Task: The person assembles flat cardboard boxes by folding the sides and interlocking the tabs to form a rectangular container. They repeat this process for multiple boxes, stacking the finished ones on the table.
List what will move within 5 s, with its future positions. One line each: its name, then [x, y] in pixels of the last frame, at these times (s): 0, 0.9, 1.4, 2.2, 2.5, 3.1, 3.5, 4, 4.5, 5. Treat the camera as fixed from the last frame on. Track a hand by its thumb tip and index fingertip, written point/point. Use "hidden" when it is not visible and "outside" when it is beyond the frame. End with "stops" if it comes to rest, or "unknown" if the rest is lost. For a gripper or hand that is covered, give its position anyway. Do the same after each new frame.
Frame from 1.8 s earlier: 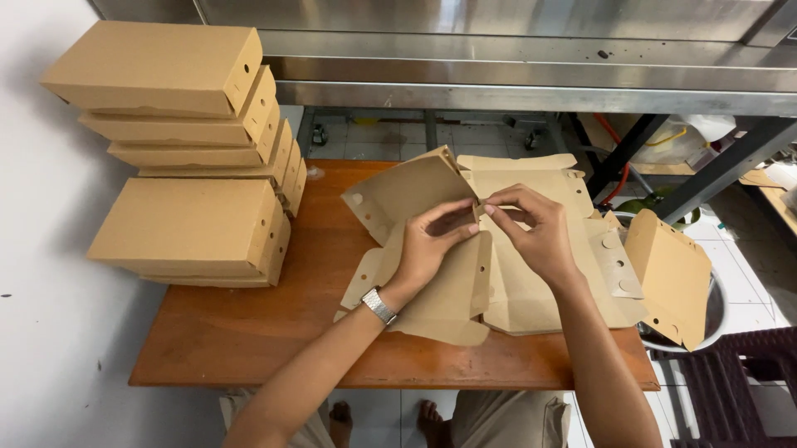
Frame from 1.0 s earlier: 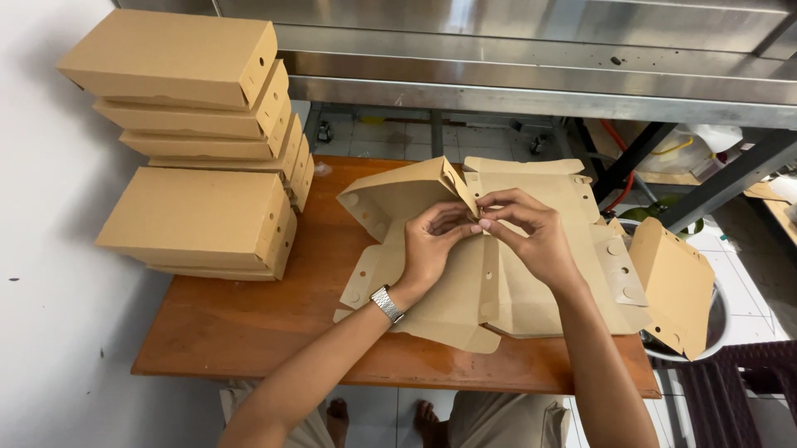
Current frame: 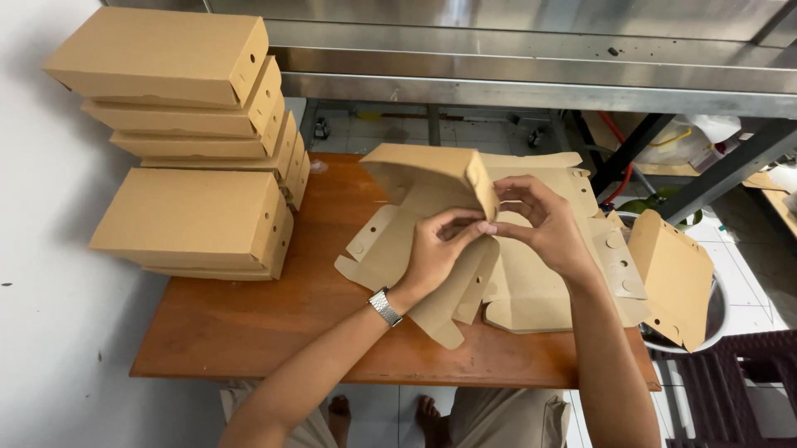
brown cardboard clamshell box: [430, 227] [492, 196] [488, 171] [437, 192] [446, 205] [446, 215] [448, 220] [435, 220] [407, 205] [397, 195]
left hand: [492, 224]/[488, 214] [497, 278]/[515, 270] [435, 220]/[440, 217] [390, 234]/[393, 216] [372, 163]/[326, 128] [381, 162]/[385, 155] [383, 173]/[393, 158] [504, 210]/[491, 191] [460, 200]/[463, 196] [458, 197]/[450, 196]
right hand: [488, 232]/[496, 186] [618, 163]/[570, 135] [568, 178]/[573, 151] [490, 190]/[521, 158] [517, 186]/[544, 153] [520, 194]/[528, 175] [516, 186]/[530, 168] [497, 201]/[528, 188] [478, 210]/[491, 190] [478, 201]/[479, 198]

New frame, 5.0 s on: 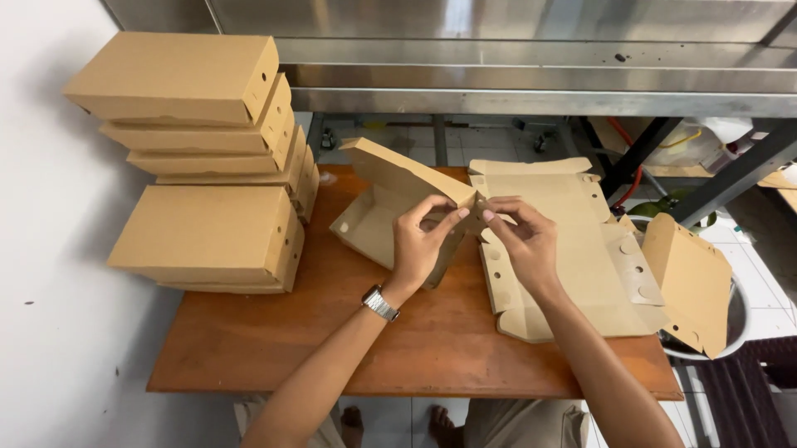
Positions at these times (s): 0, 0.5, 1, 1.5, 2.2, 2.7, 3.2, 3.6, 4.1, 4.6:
brown cardboard clamshell box: [405, 209] [394, 216] [398, 226] [399, 225] [402, 227] [395, 233] [397, 230] [396, 225] stops
left hand: [465, 211]/[457, 209] [465, 218]/[459, 211] [466, 223]/[460, 210] [467, 222]/[463, 205] [466, 222]/[466, 209] [461, 222]/[462, 210] [466, 223]/[464, 208] [474, 222]/[461, 202] [468, 221]/[465, 216] [467, 223]/[467, 223]
right hand: [486, 214]/[487, 210] [475, 223]/[476, 217] [481, 218]/[481, 213] [482, 221]/[482, 217] [475, 228]/[477, 224] [471, 227]/[469, 223] stops

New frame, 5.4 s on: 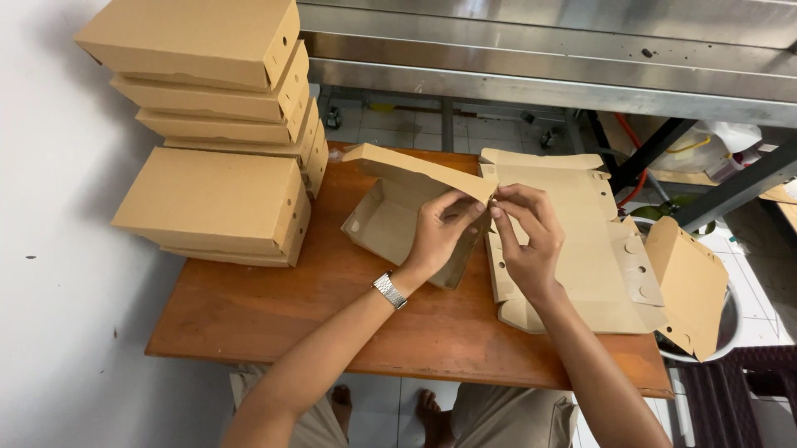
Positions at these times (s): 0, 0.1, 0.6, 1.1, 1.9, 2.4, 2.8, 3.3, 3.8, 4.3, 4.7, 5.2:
brown cardboard clamshell box: [411, 205] [411, 205] [412, 202] [410, 203] [416, 198] [414, 200] [411, 206] [412, 209] [410, 211] [406, 207] [426, 204] [490, 194]
left hand: [486, 205]/[485, 195] [486, 204]/[486, 194] [489, 205]/[483, 198] [485, 206]/[486, 203] [479, 202]/[483, 201] [486, 203]/[490, 203] [481, 204]/[482, 205] [482, 207]/[486, 209] [492, 216]/[485, 202] [481, 212]/[470, 213] [509, 233]/[494, 232] [406, 276]/[419, 258]
right hand: [496, 206]/[494, 204] [494, 205]/[494, 205] [494, 207]/[494, 200] [492, 208]/[491, 204] [485, 211]/[489, 207] [491, 208]/[492, 206] [493, 207]/[492, 200] [488, 208]/[489, 204] [483, 215]/[487, 215] [475, 228]/[485, 195] [560, 177]/[528, 173] [570, 191]/[570, 151]

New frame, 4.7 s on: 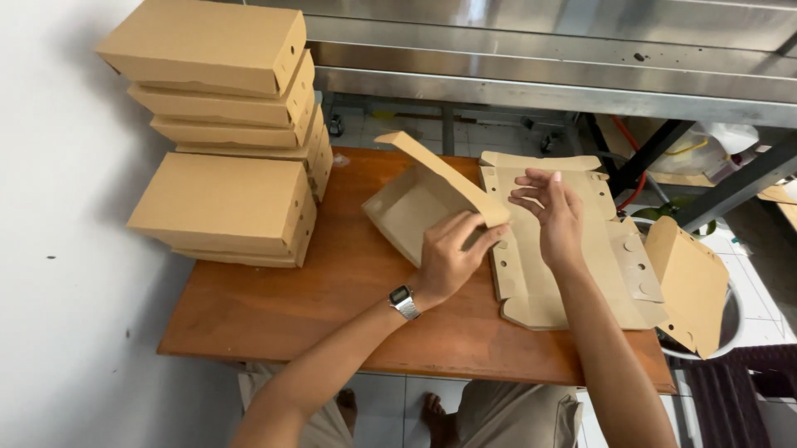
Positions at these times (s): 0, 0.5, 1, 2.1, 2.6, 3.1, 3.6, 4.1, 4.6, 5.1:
brown cardboard clamshell box: [430, 202] [490, 193] [461, 226] [431, 197] [424, 173] [429, 217] [427, 220] [424, 225] [421, 219] [414, 224]
left hand: [509, 228]/[495, 227] [411, 272]/[423, 254] [480, 321]/[447, 259] [500, 263]/[483, 261] [509, 231]/[496, 236] [521, 241]/[512, 226] [507, 224]/[499, 218] [506, 224]/[498, 215] [506, 222]/[504, 204] [511, 219]/[500, 203]
right hand: [557, 176]/[527, 173] [567, 188]/[567, 150] [491, 214]/[513, 162] [499, 242]/[501, 247] [511, 208]/[509, 213] [520, 224]/[519, 223] [518, 217]/[515, 216] [516, 222]/[508, 222] [514, 221]/[510, 219] [506, 220]/[505, 222]

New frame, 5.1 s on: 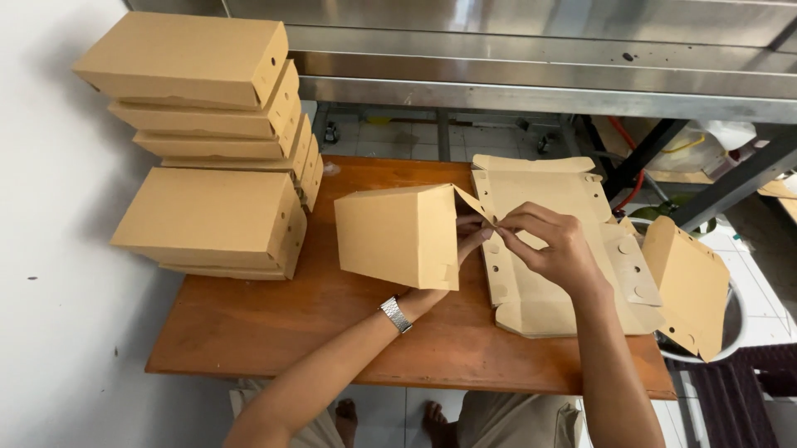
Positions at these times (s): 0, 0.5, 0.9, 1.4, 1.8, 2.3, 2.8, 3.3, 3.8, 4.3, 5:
brown cardboard clamshell box: [406, 235] [406, 236] [404, 238] [404, 233] [398, 233] [394, 228] [407, 233] [421, 203] [463, 198] [451, 212] [446, 212]
left hand: [503, 228]/[493, 212] [499, 226]/[492, 211] [492, 225]/[488, 214] [498, 224]/[486, 208] [492, 227]/[481, 226] [494, 210]/[488, 219] [503, 223]/[492, 234] [402, 133]/[417, 156] [417, 196]/[388, 160] [379, 190]/[382, 184] [380, 189]/[378, 190]
right hand: [498, 229]/[497, 231] [503, 226]/[500, 231] [499, 227]/[497, 233] [501, 221]/[497, 225] [492, 225]/[487, 225] [489, 225]/[485, 222] [530, 247]/[559, 183] [466, 238]/[482, 187] [521, 196]/[522, 193] [508, 203]/[509, 211] [513, 205]/[508, 192]

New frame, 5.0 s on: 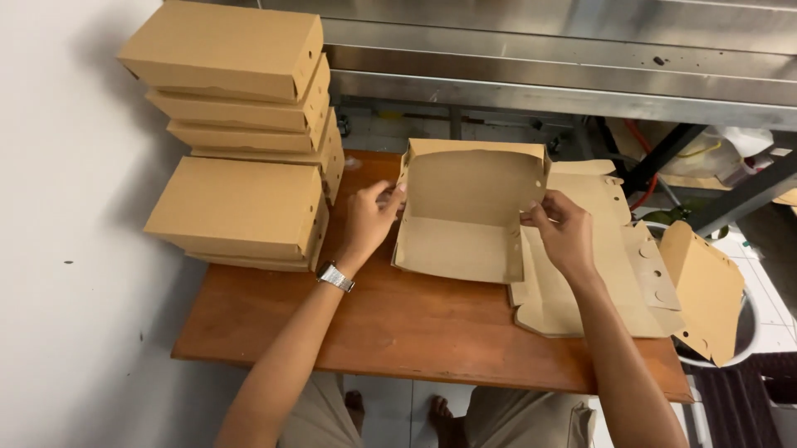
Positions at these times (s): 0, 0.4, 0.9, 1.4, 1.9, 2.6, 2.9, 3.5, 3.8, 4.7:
brown cardboard clamshell box: [468, 212] [465, 227] [465, 241] [486, 234] [495, 165] [506, 175] [477, 174] [473, 109] [476, 104] [500, 113]
left hand: [405, 187]/[401, 187] [404, 199]/[413, 186] [420, 222]/[410, 214] [479, 199]/[485, 165] [463, 135]/[492, 63] [536, 181]/[528, 36] [500, 146]/[495, 59] [453, 104]/[506, 87] [442, 116]/[448, 16] [462, 127]/[458, 13]
right hand: [535, 207]/[531, 194] [538, 222]/[528, 200] [530, 287]/[514, 222] [507, 228]/[507, 164] [535, 157]/[529, 108] [565, 116]/[593, 114] [563, 103]/[512, 111] [488, 254]/[474, 208] [488, 246]/[480, 213] [609, 217]/[607, 52]

